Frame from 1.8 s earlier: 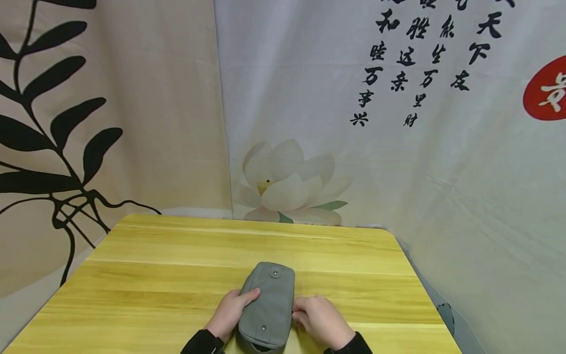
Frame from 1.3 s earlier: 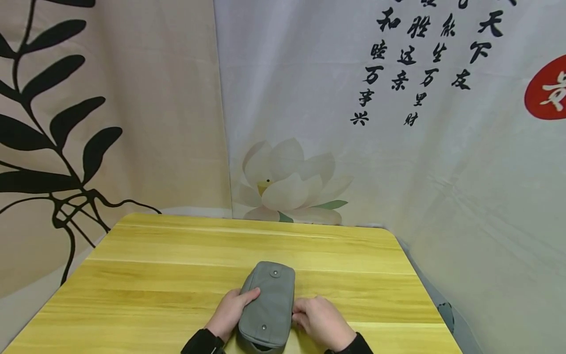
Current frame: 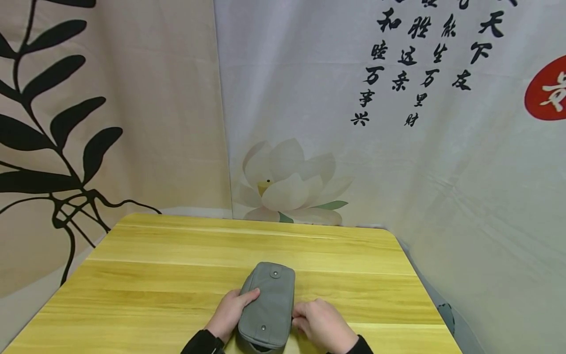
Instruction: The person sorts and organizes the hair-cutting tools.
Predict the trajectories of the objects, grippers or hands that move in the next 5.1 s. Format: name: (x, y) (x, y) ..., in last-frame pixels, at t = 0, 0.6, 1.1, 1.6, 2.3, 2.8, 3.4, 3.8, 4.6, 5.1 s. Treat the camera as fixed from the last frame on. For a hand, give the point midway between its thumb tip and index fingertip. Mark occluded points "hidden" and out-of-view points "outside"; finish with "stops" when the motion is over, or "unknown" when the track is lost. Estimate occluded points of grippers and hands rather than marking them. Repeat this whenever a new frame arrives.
grey zippered tool pouch: (268, 305) (268, 305) (267, 306) (267, 303) (262, 296) (260, 294) (263, 293) (261, 289) (269, 293) (273, 294)
left hand: (256, 290) (257, 290) (256, 290) (256, 289) (247, 282) (244, 282) (243, 282) (250, 289) (251, 293) (254, 294)
right hand: (290, 324) (289, 326) (290, 326) (291, 324) (284, 337) (278, 342) (277, 339) (275, 333) (261, 348) (256, 347)

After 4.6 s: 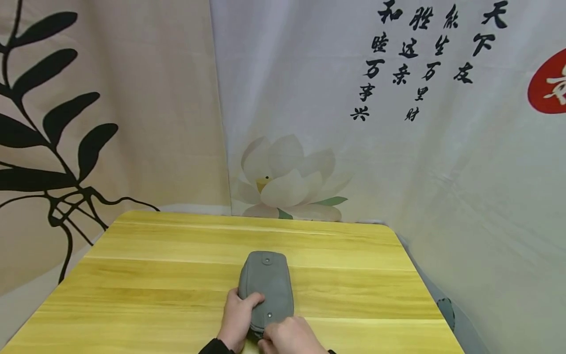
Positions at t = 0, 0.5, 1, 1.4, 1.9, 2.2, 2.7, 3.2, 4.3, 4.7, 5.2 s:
grey zippered tool pouch: (268, 290) (272, 291) (271, 288) (271, 286) (272, 282) (276, 281) (279, 281) (275, 285) (273, 286) (274, 286) (277, 290)
left hand: (251, 290) (254, 291) (255, 290) (258, 288) (261, 289) (266, 296) (257, 285) (255, 296) (242, 278) (241, 280) (241, 287)
right hand: (260, 345) (255, 345) (258, 342) (258, 334) (266, 327) (282, 326) (293, 327) (296, 327) (299, 297) (298, 300) (303, 300)

